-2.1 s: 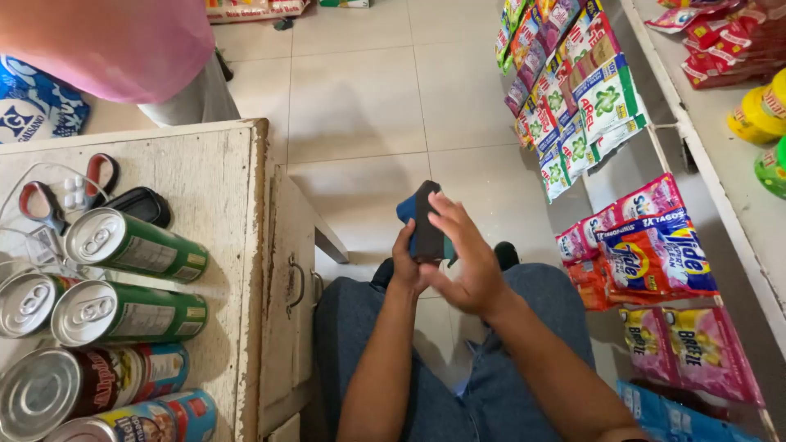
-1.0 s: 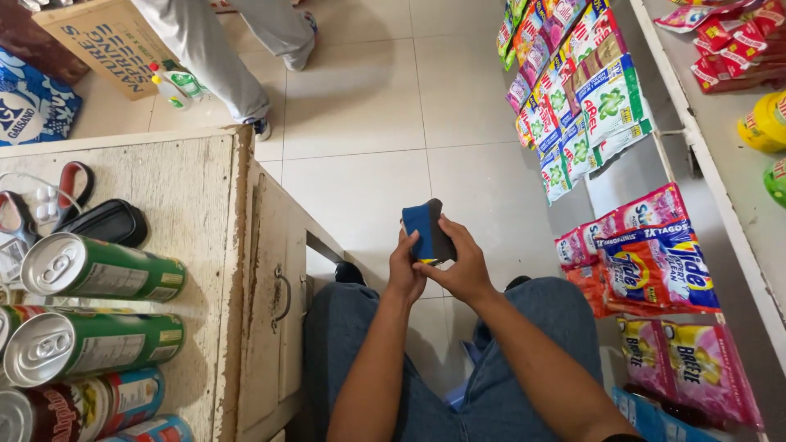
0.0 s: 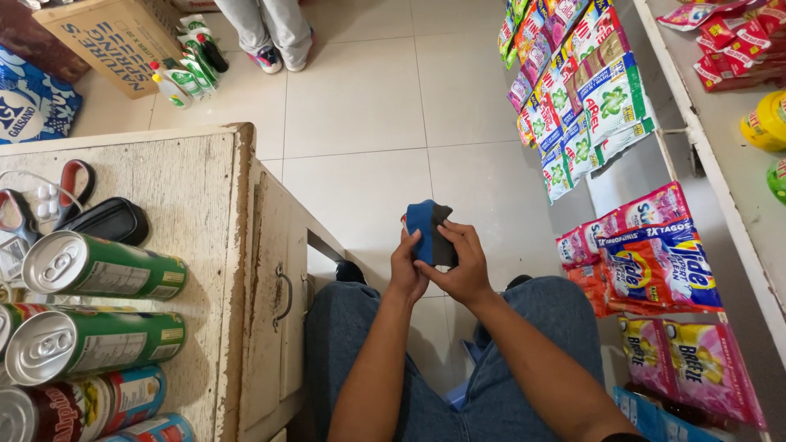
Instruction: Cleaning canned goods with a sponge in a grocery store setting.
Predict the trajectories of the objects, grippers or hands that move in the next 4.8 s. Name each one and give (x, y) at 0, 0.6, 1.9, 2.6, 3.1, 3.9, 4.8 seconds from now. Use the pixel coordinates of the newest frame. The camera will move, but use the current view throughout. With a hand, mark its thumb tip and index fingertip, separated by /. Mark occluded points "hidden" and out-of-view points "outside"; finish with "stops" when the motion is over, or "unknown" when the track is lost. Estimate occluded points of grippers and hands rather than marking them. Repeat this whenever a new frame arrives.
right hand: (417, 265)/(439, 228) (418, 264)/(436, 220) (420, 265)/(439, 213) (420, 263)/(433, 223) (420, 262)/(423, 234) (417, 263)/(442, 213) (417, 266)/(433, 226)

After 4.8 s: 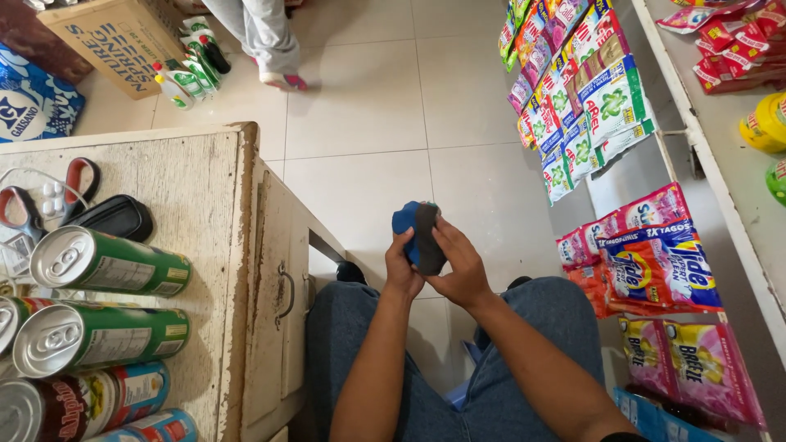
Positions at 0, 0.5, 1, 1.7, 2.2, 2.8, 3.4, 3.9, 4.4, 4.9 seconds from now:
red and yellow Alaska milk can: hidden hidden hidden hidden hidden hidden hidden hidden (428, 264) (425, 217)
left hand: (409, 228)/(418, 210) (409, 229)/(423, 219) (402, 226)/(420, 216) (405, 225)/(428, 212) (406, 227)/(426, 217) (404, 227)/(421, 216) (412, 227)/(425, 219) (396, 225)/(421, 216) (419, 228)/(436, 224) (400, 223)/(426, 222)
right hand: (416, 266)/(433, 226) (417, 273)/(433, 213) (413, 274)/(426, 222) (414, 265)/(423, 222) (416, 259)/(431, 213) (415, 258)/(438, 211) (421, 257)/(438, 212) (415, 271)/(425, 229) (433, 249)/(454, 207) (415, 270)/(418, 247)

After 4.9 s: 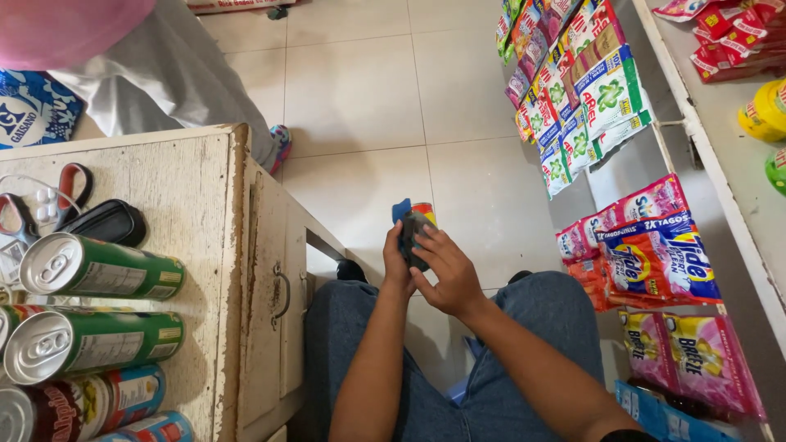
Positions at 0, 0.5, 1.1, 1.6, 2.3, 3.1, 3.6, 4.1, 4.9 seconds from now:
blue, grey and teal cleaning cloth: (411, 231) (422, 224) (415, 229) (427, 230) (416, 227) (429, 230) (421, 226) (423, 225) (423, 240)
red and yellow Alaska milk can: (422, 215) (419, 259) hidden hidden hidden hidden hidden hidden (421, 208)
left hand: (397, 221)/(423, 220) (406, 225)/(425, 219) (393, 222)/(419, 214) (414, 224)/(436, 220) (392, 224)/(419, 213) (410, 226)/(439, 220) (402, 221)/(432, 213) stops
right hand: (413, 269)/(415, 246) (421, 253)/(435, 213) (427, 254)/(432, 239) (417, 261)/(425, 220) (414, 262)/(427, 220) (430, 245)/(441, 208) (421, 259)/(434, 215) (426, 256)/(440, 215) (422, 261)/(444, 219)

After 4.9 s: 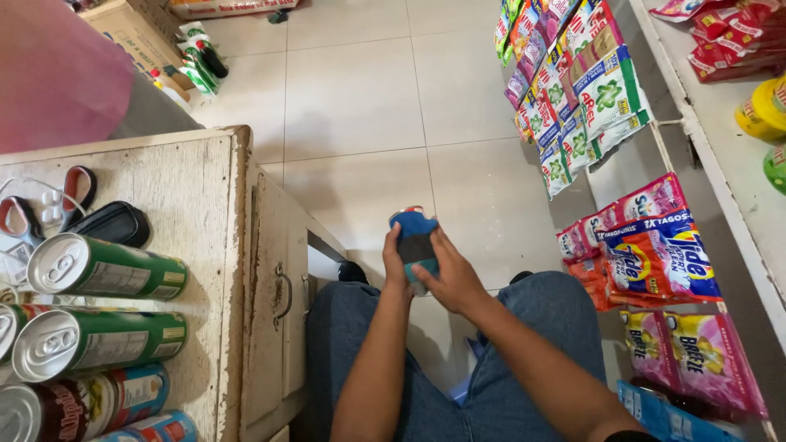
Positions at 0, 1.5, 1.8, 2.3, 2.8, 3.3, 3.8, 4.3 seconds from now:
blue, grey and teal cleaning cloth: (416, 244) (419, 228) (407, 230) (403, 232) (437, 241) (437, 245) (469, 219) (464, 242)
red and yellow Alaska milk can: (414, 212) (427, 261) (430, 266) (434, 274) (438, 282) (427, 260) (414, 238) (412, 230)
left hand: (396, 224)/(422, 220) (398, 233)/(427, 222) (391, 227)/(412, 214) (390, 228)/(408, 221) (441, 261)/(445, 243) (446, 264)/(437, 236) (413, 239)/(412, 214) (414, 228)/(392, 208)
right hand: (415, 265)/(436, 223) (417, 266)/(423, 227) (406, 281)/(414, 233) (401, 286)/(412, 235) (438, 252)/(450, 214) (431, 264)/(433, 236) (491, 217)/(486, 212) (476, 223)/(468, 224)

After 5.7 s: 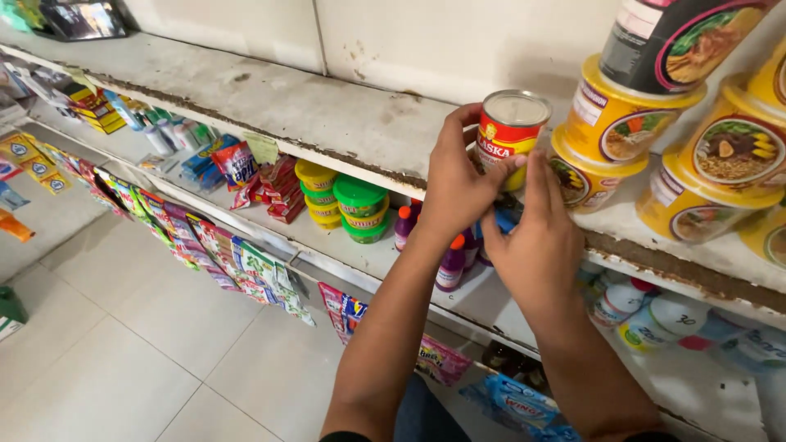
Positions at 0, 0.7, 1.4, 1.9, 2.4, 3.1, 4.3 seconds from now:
blue, grey and teal cleaning cloth: (504, 221) (389, 386) (404, 419) outside (384, 425) outside outside
red and yellow Alaska milk can: (508, 139) (463, 147) hidden hidden hidden hidden hidden
left hand: (522, 156)/(480, 102) (420, 247)/(404, 205) outside outside outside outside outside
right hand: (488, 207)/(541, 147) (370, 382)/(369, 374) outside outside (468, 432)/(450, 416) outside outside

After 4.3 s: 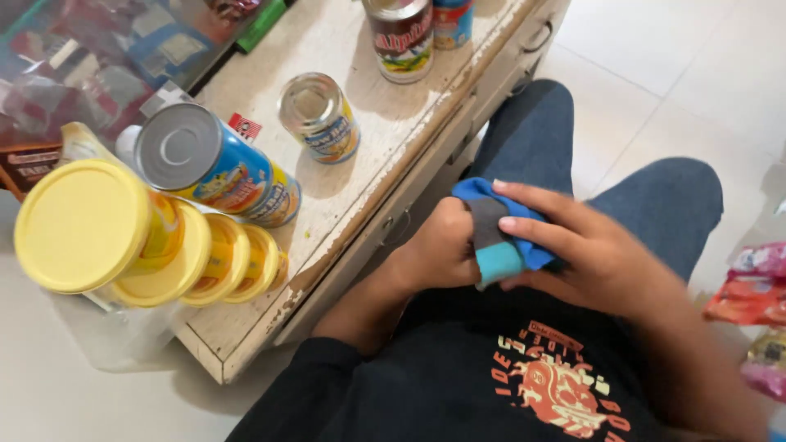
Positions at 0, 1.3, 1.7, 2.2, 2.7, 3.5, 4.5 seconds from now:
blue, grey and teal cleaning cloth: (501, 231) (547, 209) (740, 202) (631, 156) (631, 167) (618, 177) (618, 176)
maroon Alpine milk can: (400, 37) (376, 42) (552, 191) (553, 198) (555, 205) hidden hidden
left hand: (521, 269)/(523, 243) (452, 32)/(385, 15) (648, 205)/(629, 136) (611, 205)/(612, 176) (618, 205)/(620, 169) (616, 215)/(621, 188) (618, 214)/(619, 176)
right hand: (515, 274)/(502, 224) (585, 215)/(575, 198) (733, 232)/(763, 202) (606, 196)/(624, 177) (605, 208)/(626, 174) (598, 210)/(627, 171) (598, 208)/(623, 174)

